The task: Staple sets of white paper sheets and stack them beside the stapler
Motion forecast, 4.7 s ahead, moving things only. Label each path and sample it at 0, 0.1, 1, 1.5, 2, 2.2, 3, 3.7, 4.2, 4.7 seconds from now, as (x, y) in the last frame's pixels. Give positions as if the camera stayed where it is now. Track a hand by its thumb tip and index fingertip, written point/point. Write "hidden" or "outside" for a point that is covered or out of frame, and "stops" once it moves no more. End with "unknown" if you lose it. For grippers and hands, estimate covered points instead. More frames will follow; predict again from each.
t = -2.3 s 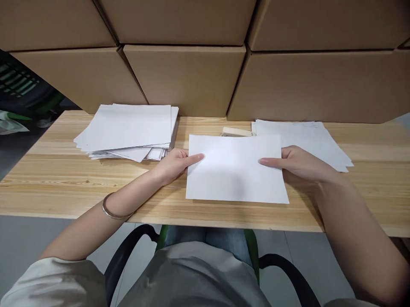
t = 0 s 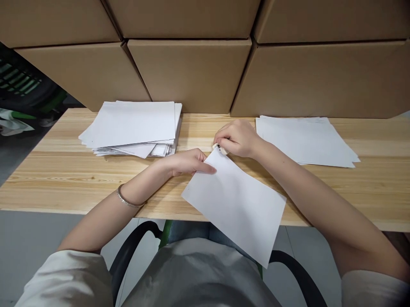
cream stapler: (224, 148) (223, 148) (221, 149) (223, 151) (226, 140) (228, 141) (230, 133) (234, 123) stops
set of white paper sheets: (236, 203) (236, 203) (236, 206) (239, 207) (232, 203) (231, 202) (225, 164) hidden hidden (308, 139)
set of white paper sheets: hidden hidden hidden hidden hidden hidden hidden (137, 122) (137, 122) (165, 133)
left hand: (219, 173)/(214, 178) (219, 173)/(214, 178) (225, 156)/(208, 159) (224, 161)/(208, 162) (222, 159)/(214, 160) (220, 153)/(211, 159) (194, 127)/(188, 137) (162, 107)/(166, 105) (160, 144)/(156, 123) unknown
right hand: (221, 140)/(216, 149) (219, 142)/(215, 151) (211, 139)/(218, 150) (211, 140)/(221, 152) (220, 124)/(222, 138) (223, 125)/(225, 139) (240, 114)/(231, 135) unknown

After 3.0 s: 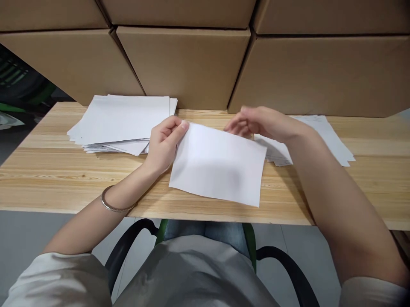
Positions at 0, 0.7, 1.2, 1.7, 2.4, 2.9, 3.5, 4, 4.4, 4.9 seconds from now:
cream stapler: (226, 131) (230, 121) stops
set of white paper sheets: (219, 164) hidden hidden (305, 138) stops
set of white paper sheets: hidden (128, 117) (128, 117) (158, 130) (204, 149) (228, 174) (226, 170) (221, 161) (228, 150) (238, 134)
left hand: (188, 124)/(183, 135) (154, 101)/(159, 100) (154, 141)/(150, 119) unknown

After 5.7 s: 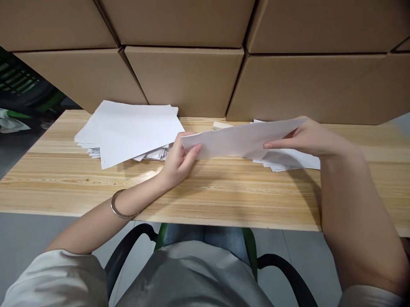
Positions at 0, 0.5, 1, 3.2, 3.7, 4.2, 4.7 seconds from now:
cream stapler: (224, 125) (224, 125) (224, 125) (215, 151) (215, 154) stops
set of white paper sheets: (236, 141) (236, 149) (236, 164) (212, 211) (212, 214) (215, 215) (215, 209)
left hand: (199, 147)/(197, 138) (199, 139)/(198, 150) (204, 144)/(205, 153) (210, 169)/(196, 171) (217, 165)/(213, 170) (219, 171)/(199, 166) (216, 171)/(205, 169)
right hand: (263, 147)/(258, 141) (263, 138)/(261, 145) (267, 143)/(272, 158) (203, 140)/(216, 155) (205, 142)/(217, 154) (202, 145)/(211, 154) (206, 144)/(217, 155)

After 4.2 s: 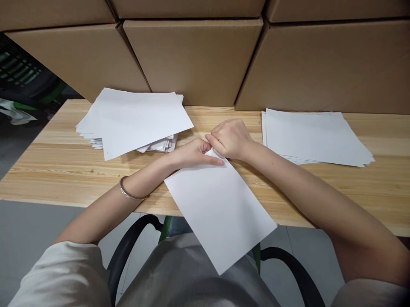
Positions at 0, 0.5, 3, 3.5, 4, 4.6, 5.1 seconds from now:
cream stapler: (222, 148) (223, 148) (243, 132) stops
set of white paper sheets: (220, 208) (220, 203) (307, 137) (312, 137) (315, 136) (318, 142) (331, 139)
set of white paper sheets: (142, 122) (142, 122) (142, 122) (142, 122) (134, 117) (130, 116) (191, 137)
left hand: (226, 164)/(205, 159) (223, 164)/(211, 162) (173, 136)/(169, 119) (175, 132)/(170, 121) (169, 131)/(171, 125) (162, 125)/(164, 130) (205, 163)/(218, 156)
right hand: (208, 136)/(217, 146) (212, 135)/(224, 147) (314, 85)/(335, 107) (262, 149)/(262, 143) (286, 139)/(286, 147) (264, 133)/(280, 137) (251, 126)/(231, 159)

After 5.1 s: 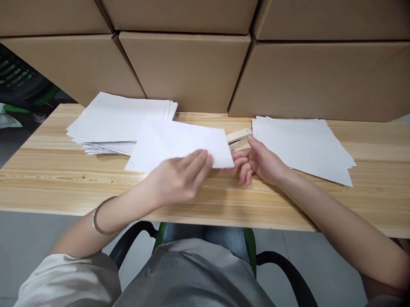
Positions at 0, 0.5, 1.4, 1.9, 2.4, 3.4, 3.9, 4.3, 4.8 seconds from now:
set of white paper sheets: (181, 148) (198, 157) (234, 134) (250, 127) (229, 142) (243, 141) (240, 140) (235, 150) (226, 181)
left hand: (199, 169)/(212, 162) (227, 199)/(228, 184) (180, 119)/(186, 132) (184, 122)/(191, 125) (182, 124)/(194, 122) (194, 143)/(202, 136) (196, 140)/(202, 138) (200, 140)/(198, 156) (211, 157)/(208, 167)
right hand: (243, 133)/(225, 164) (228, 162)/(235, 168) (269, 138)/(272, 152) (307, 121)/(307, 121) (261, 141)/(257, 140) (260, 144)/(259, 135) (258, 144)/(253, 144) (263, 144)/(257, 146) (242, 144)/(229, 128)

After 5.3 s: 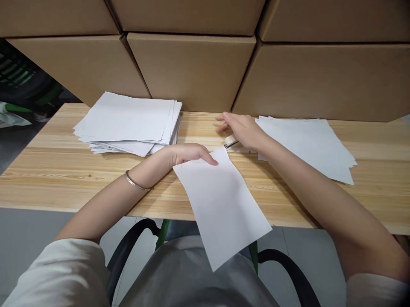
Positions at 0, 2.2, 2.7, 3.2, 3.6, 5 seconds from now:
cream stapler: (234, 140) (237, 135) (237, 137) (233, 143) (228, 134) (236, 131)
set of white paper sheets: (222, 205) hidden hidden (235, 199) (223, 194) hidden
right hand: (224, 113)/(216, 123) (205, 126)/(207, 132) (206, 126)/(207, 131) (210, 109)/(210, 127) (220, 91)/(213, 112) unknown

